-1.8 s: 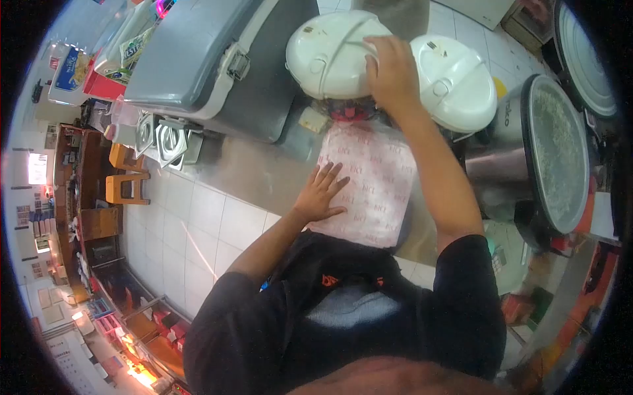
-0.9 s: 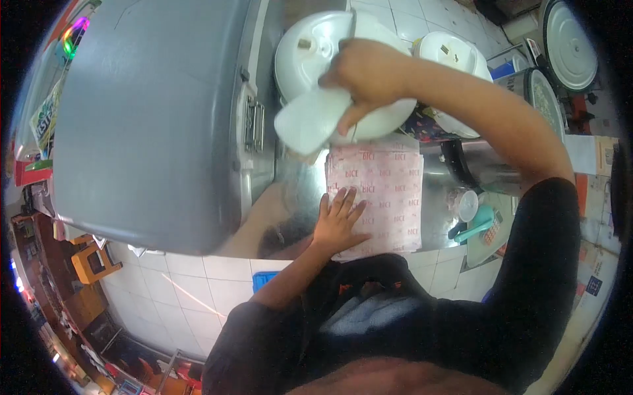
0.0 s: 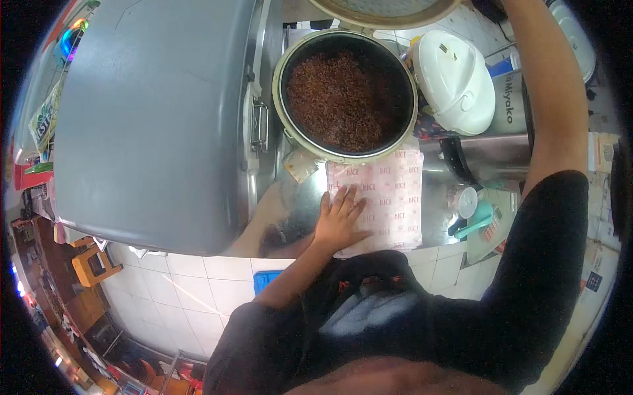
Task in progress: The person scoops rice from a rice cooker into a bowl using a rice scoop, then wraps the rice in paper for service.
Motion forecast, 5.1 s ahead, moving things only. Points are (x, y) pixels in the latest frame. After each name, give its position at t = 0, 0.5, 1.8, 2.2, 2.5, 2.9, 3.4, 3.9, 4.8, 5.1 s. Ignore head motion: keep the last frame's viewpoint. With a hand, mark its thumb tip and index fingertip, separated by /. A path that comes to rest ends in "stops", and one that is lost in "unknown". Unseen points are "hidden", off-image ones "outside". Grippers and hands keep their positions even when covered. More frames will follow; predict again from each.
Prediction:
white rice paddle: hidden hidden (433, 53) (458, 201) (486, 233) (496, 226) (487, 227) (468, 228) (401, 242) (478, 232)
calculator: hidden hidden hidden (502, 230) (502, 230) (491, 225) (493, 232) (438, 240) (190, 204) (200, 213)

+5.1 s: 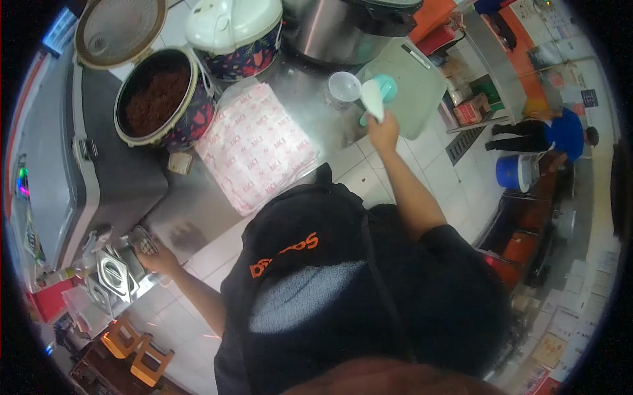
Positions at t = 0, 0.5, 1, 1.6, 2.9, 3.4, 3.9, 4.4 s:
white rice paddle: (373, 101) (395, 85) (451, 106) (442, 115) (448, 103) (309, 75) (320, 70) (309, 64)
small translucent plastic bowl: (344, 87) (344, 87) (344, 87) (344, 87) (288, 93) (191, 201) (177, 208) (177, 208)
teal rice mold scoop: (386, 90) (383, 86) (440, 105) (439, 108) (442, 94) (309, 86) (303, 72) (291, 70)
large steel rice cooker: (346, 25) (346, 25) (343, 12) (343, 12) outside stops
left hand: (153, 236)/(135, 242) (312, 104)/(308, 85) (351, 42)/(336, 9) (351, 34)/(335, 1) (277, 106)/(265, 103) (192, 215)/(185, 216) (220, 183)/(200, 168) (255, 186)/(236, 151)
right hand: (361, 116)/(373, 114) (392, 99)/(405, 92) (437, 108)/(439, 108) (431, 113)/(435, 112) (432, 104)/(432, 104) (314, 92)/(318, 86) (316, 85)/(322, 80) (305, 81)/(307, 72)

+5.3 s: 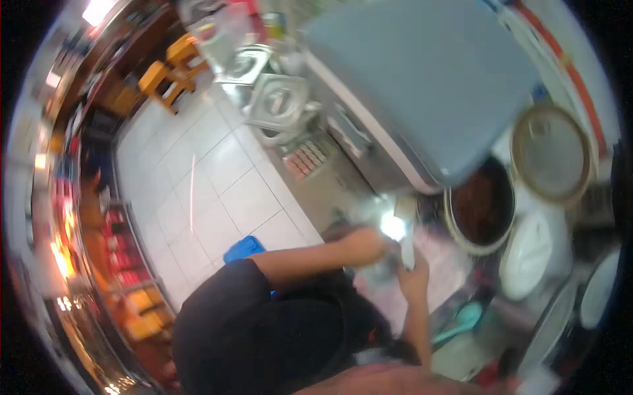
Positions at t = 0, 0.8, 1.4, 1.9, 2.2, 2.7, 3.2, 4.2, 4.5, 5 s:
white rice paddle: (408, 252) (503, 228) (481, 216) (464, 208) (486, 211) (467, 218) (499, 222) (489, 220) (458, 208) (486, 220)
small translucent plastic bowl: (381, 265) (439, 225) (477, 185) (478, 182) (478, 176) (476, 173) (483, 173) (483, 173) (477, 178) (492, 167)
left hand: (379, 249)/(390, 243) (435, 266)/(441, 205) (476, 227)/(476, 167) (480, 220)/(476, 158) (487, 209)/(479, 149) (486, 203)/(477, 148) (500, 178)/(486, 146) (499, 187)/(483, 148) (491, 206)/(473, 147) (501, 156)/(498, 147)
right hand: (397, 265)/(405, 249) (499, 257)/(501, 243) (476, 174)/(478, 172) (480, 223)/(479, 221) (498, 219)/(500, 214) (471, 214)/(471, 207) (506, 230)/(503, 218) (498, 233)/(498, 229) (469, 214)/(470, 210) (492, 226)/(491, 216)

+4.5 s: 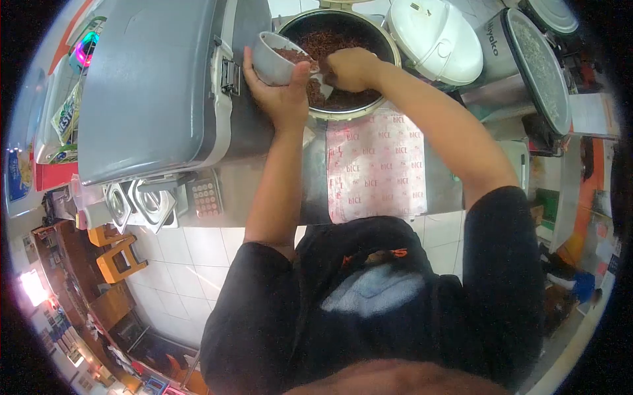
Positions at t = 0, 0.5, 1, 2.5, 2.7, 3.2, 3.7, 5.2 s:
white rice paddle: (322, 87) (350, 67) (346, 46) (376, 50) (405, 55) (442, 147) (450, 168) (450, 168)
small translucent plastic bowl: (283, 59) (278, 37) (321, 48) (290, 74) (305, 92) (333, 148) (416, 181) (416, 135)
left hand: (311, 65)/(246, 50) (248, 30)/(261, 19) (298, 31)/(314, 29) (241, 83)/(276, 53) (252, 99)/(301, 68) (287, 151)/(338, 121) (380, 190)/(377, 165) (353, 207)/(353, 182)
right hand: (335, 80)/(336, 75) (358, 65)/(350, 58) (360, 63)/(347, 38) (412, 69)/(411, 63) (432, 86)/(427, 76) (454, 165)/(454, 151) (440, 167)/(415, 166) (413, 134)/(406, 123)

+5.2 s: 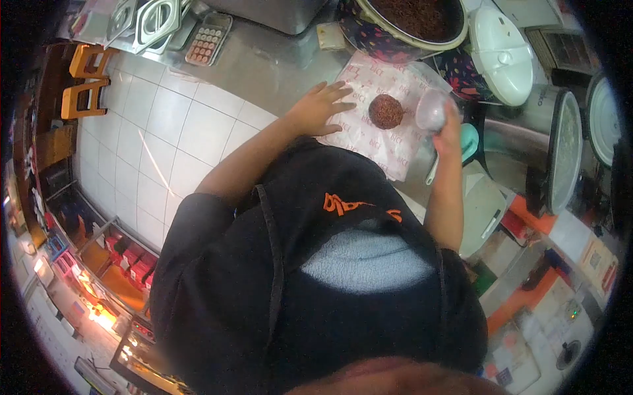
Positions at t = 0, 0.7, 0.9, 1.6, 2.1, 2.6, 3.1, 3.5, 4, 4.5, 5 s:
small translucent plastic bowl: (432, 111) (300, 69) stops
pink-printed rice wrapping paper: (384, 114) (385, 104) (386, 111) (382, 117) (387, 111) (386, 109) (388, 113) (389, 127) (384, 118) (382, 119) (384, 115)
left hand: (338, 128)/(354, 104) (344, 136)/(343, 131) (350, 138)/(348, 133) (336, 137)/(336, 136) (370, 126)/(383, 122) (375, 142)/(392, 136) (372, 144)/(392, 136) (373, 137)/(381, 130) (358, 126)/(357, 119) (364, 122)/(364, 115) (366, 115)/(366, 106)
right hand: (435, 101)/(432, 92) (353, 120)/(359, 107) (376, 153)/(384, 145) (401, 174)/(402, 172) (413, 118)/(418, 111) (410, 89)/(414, 83) (407, 116)/(405, 113) (390, 141)/(393, 136) (401, 130)/(408, 122) (390, 143)/(394, 138) (398, 122)/(400, 115)

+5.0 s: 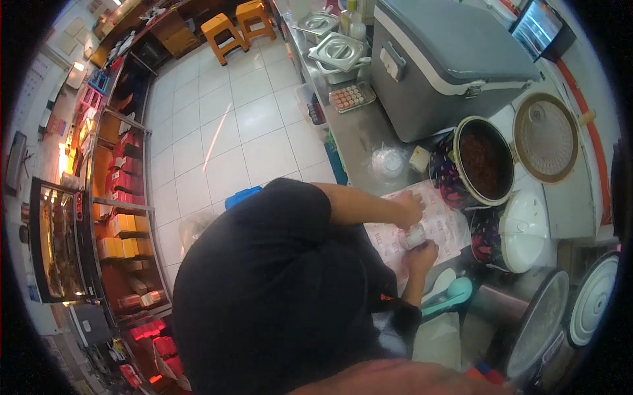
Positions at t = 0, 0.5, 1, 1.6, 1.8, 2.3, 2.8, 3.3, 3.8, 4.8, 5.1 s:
white rice paddle: (442, 282) (442, 282) (442, 282) (442, 282) (442, 282) (442, 282) (438, 287) (508, 173) (505, 173) (497, 174) (511, 161)
small translucent plastic bowl: (388, 163) (388, 163) (388, 163) (388, 163) (388, 163) (388, 163) (397, 164) (437, 139) (484, 123) (492, 123) (494, 151)
pink-printed rice wrapping paper: (415, 235) (419, 253) (431, 268) (436, 335) (447, 325) (446, 326) (446, 326) (446, 326) (446, 326) (446, 326) hidden
left hand: (405, 224)/(409, 219) (415, 253)/(441, 249) (428, 267)/(450, 272) (428, 292)/(451, 292) (436, 297)/(453, 281) (426, 274)/(437, 261) (397, 179)/(406, 149) (432, 136)/(445, 121) (485, 147)/(487, 107) (498, 114)/(496, 109) (501, 138)/(501, 139)
right hand: (421, 245)/(426, 241) (423, 258)/(427, 242) (416, 263)/(438, 252) (436, 337)/(441, 335) (446, 327)/(447, 332) (441, 310)/(451, 311) (428, 298)/(445, 293) (515, 180)/(518, 182) (489, 187)/(490, 188) (509, 181)/(506, 175) (518, 171)/(521, 166)

